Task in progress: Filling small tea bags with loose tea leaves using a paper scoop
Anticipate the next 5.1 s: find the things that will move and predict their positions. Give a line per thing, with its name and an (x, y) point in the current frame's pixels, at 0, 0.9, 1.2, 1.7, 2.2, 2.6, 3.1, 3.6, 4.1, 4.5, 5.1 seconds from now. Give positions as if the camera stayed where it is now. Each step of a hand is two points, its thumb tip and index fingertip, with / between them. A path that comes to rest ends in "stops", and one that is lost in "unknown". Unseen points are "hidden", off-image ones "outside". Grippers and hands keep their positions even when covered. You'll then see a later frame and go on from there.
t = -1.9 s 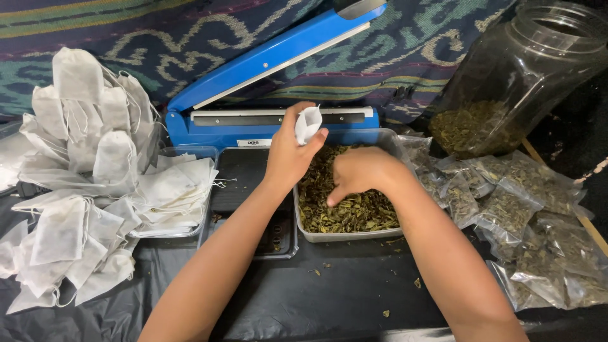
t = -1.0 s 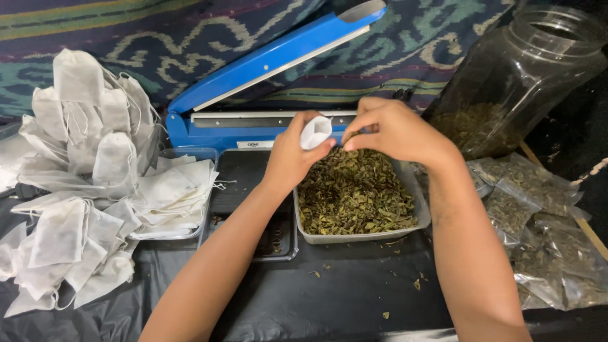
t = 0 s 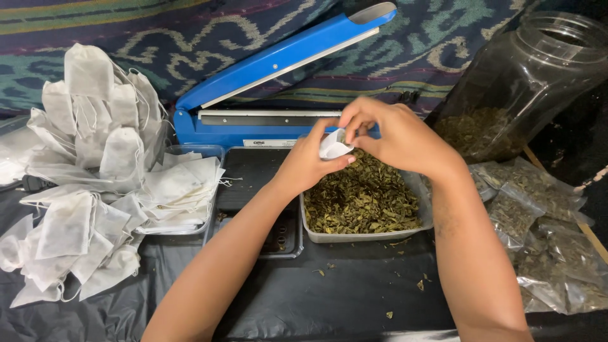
white drawstring tea bag: (334, 145) (335, 139) (342, 147) (273, 115) (258, 183) (259, 179) (258, 181) (325, 148) (332, 147) (330, 151) (331, 154)
left hand: (353, 158)/(341, 122) (351, 160)/(343, 148) (348, 149)/(349, 139) (273, 122)/(269, 115) (262, 195)/(257, 178) (258, 190)/(250, 178) (261, 181)/(253, 179) (320, 121)/(316, 141) (363, 146)/(349, 110) (335, 125)/(341, 121) (329, 131)/(334, 130)
right hand: (359, 140)/(341, 126) (352, 139)/(354, 134) (351, 136)/(354, 132) (354, 127)/(350, 117) (348, 127)/(346, 117) (350, 129)/(346, 118) (349, 130)/(346, 121) (318, 164)/(330, 147) (345, 142)/(344, 144) (344, 130)/(345, 136) (332, 124)/(346, 143)

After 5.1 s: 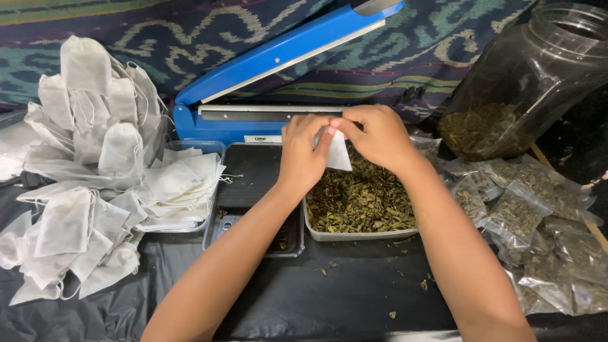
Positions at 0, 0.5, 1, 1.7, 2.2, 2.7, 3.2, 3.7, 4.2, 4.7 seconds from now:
white drawstring tea bag: (335, 150) (326, 153) (327, 161) (324, 159) (183, 75) (102, 93) (106, 98) (97, 105) stops
white drawstring tea bag: hidden hidden hidden hidden hidden hidden hidden (188, 176) (190, 174) (221, 146)
left hand: (334, 127)/(339, 126) (330, 132)/(330, 129) (333, 137)/(334, 133) (325, 135)/(330, 135) (149, 63)/(153, 42) (81, 95)/(76, 66) (78, 95)/(86, 82) (191, 154)/(200, 153) (179, 167)/(184, 154) (241, 126)/(253, 104)
right hand: (337, 119)/(351, 139) (334, 122)/(344, 136) (349, 107)/(351, 131) (350, 111)/(357, 132) (346, 120)/(353, 127) (342, 122)/(350, 128) (342, 123)/(350, 131) (340, 127)/(347, 134) (344, 129)/(344, 134) (333, 135)/(331, 138)

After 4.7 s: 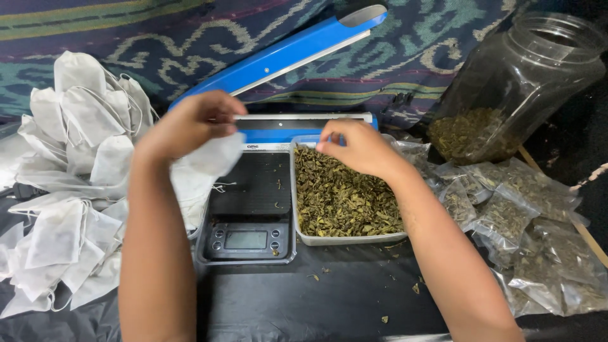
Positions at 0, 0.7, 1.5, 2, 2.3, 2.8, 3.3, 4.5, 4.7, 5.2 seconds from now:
white drawstring tea bag: (213, 154) (332, 127) (333, 146) (335, 147) (333, 137) (323, 160) (331, 142) (323, 140) stops
left hand: (233, 134)/(245, 112) (303, 113)/(304, 104) (321, 128)/(329, 136) (332, 135)/(329, 138) (324, 139)/(322, 141) (327, 141)/(325, 145) (338, 161)/(330, 107) (334, 151)/(322, 130) (333, 153)/(322, 129) (327, 151)/(317, 124)
right hand: (323, 141)/(321, 144) (348, 133)/(334, 121) (332, 143)/(332, 142) (337, 143)/(333, 143) (341, 133)/(339, 132) (334, 145)/(339, 149) (337, 148)/(333, 148) (327, 216)/(333, 182) (335, 213)/(338, 195) (335, 160)/(344, 161)

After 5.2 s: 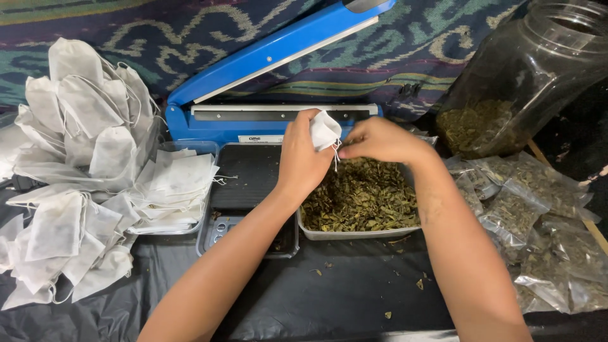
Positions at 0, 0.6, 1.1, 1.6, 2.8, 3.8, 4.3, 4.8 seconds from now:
white drawstring tea bag: (324, 131) (331, 142) (325, 136) (322, 129) (326, 136) (317, 128) stops
left hand: (331, 143)/(320, 115) (324, 155)/(323, 130) (328, 151)/(318, 125) (328, 143)/(314, 118) (328, 150)/(321, 120) (324, 144)/(312, 111) (322, 141)/(304, 109) (323, 141)/(306, 111)
right hand: (339, 153)/(348, 154) (340, 147)/(337, 137) (340, 131)/(329, 123) (335, 209)/(331, 184) (335, 132)/(339, 134) (347, 114)/(338, 116) (336, 222)/(323, 195) (337, 207)/(333, 193)

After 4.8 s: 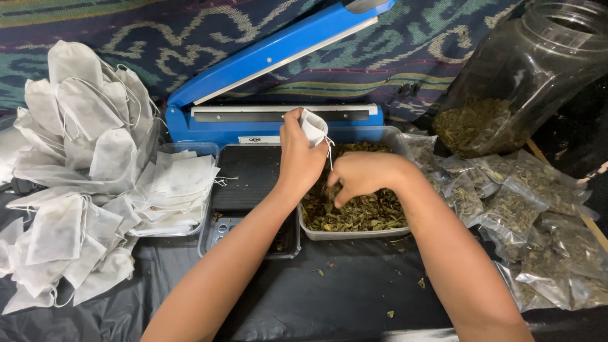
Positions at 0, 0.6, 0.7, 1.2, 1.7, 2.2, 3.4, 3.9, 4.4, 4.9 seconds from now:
white drawstring tea bag: (313, 127) (311, 127) (302, 125) (316, 131) (320, 132) (329, 137) (320, 131) (321, 132) (324, 135) (324, 137)
pinch of dried tea leaves: hidden hidden (330, 159) (351, 122) (366, 106) (342, 121) hidden hidden hidden hidden
left hand: (323, 141)/(307, 111) (313, 142)/(304, 112) (304, 140)/(297, 110) (312, 147)/(321, 118) (316, 152)/(326, 117) (328, 155)/(331, 109) (326, 147)/(312, 105) (326, 148)/(313, 107) (332, 148)/(318, 109) (332, 150)/(319, 110)
right hand: (337, 206)/(333, 193) (334, 186)/(330, 178) (323, 172)/(327, 164) (342, 136)/(356, 132) (359, 115)/(360, 115) (335, 135)/(344, 133) (334, 204)/(337, 189) (338, 164)/(346, 155) (331, 134)/(333, 123) (330, 139)/(326, 123)

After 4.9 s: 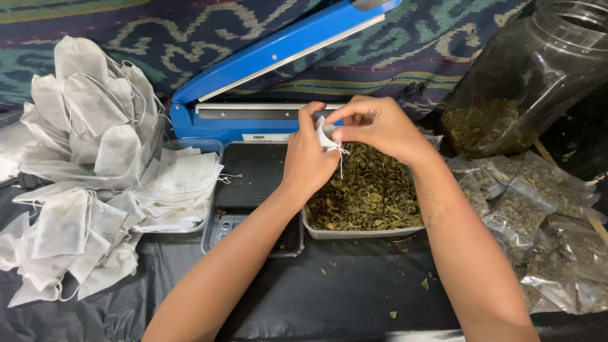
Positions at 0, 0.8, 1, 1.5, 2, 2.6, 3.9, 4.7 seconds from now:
white drawstring tea bag: (328, 135) (328, 133) (327, 134) (333, 138) (324, 135) (331, 136) (338, 130) (318, 121)
left hand: (336, 149)/(323, 108) (334, 145)/(323, 106) (333, 142)/(323, 108) (334, 153)/(331, 108) (331, 144)/(322, 100) (354, 139)/(332, 103) (361, 140)/(348, 110) (328, 125)/(325, 97)
right hand: (333, 137)/(330, 121) (348, 144)/(342, 145) (340, 143)/(344, 144) (349, 134)/(359, 141) (335, 142)/(334, 138) (344, 125)/(339, 124) (351, 108)/(353, 88) (341, 139)/(336, 131)

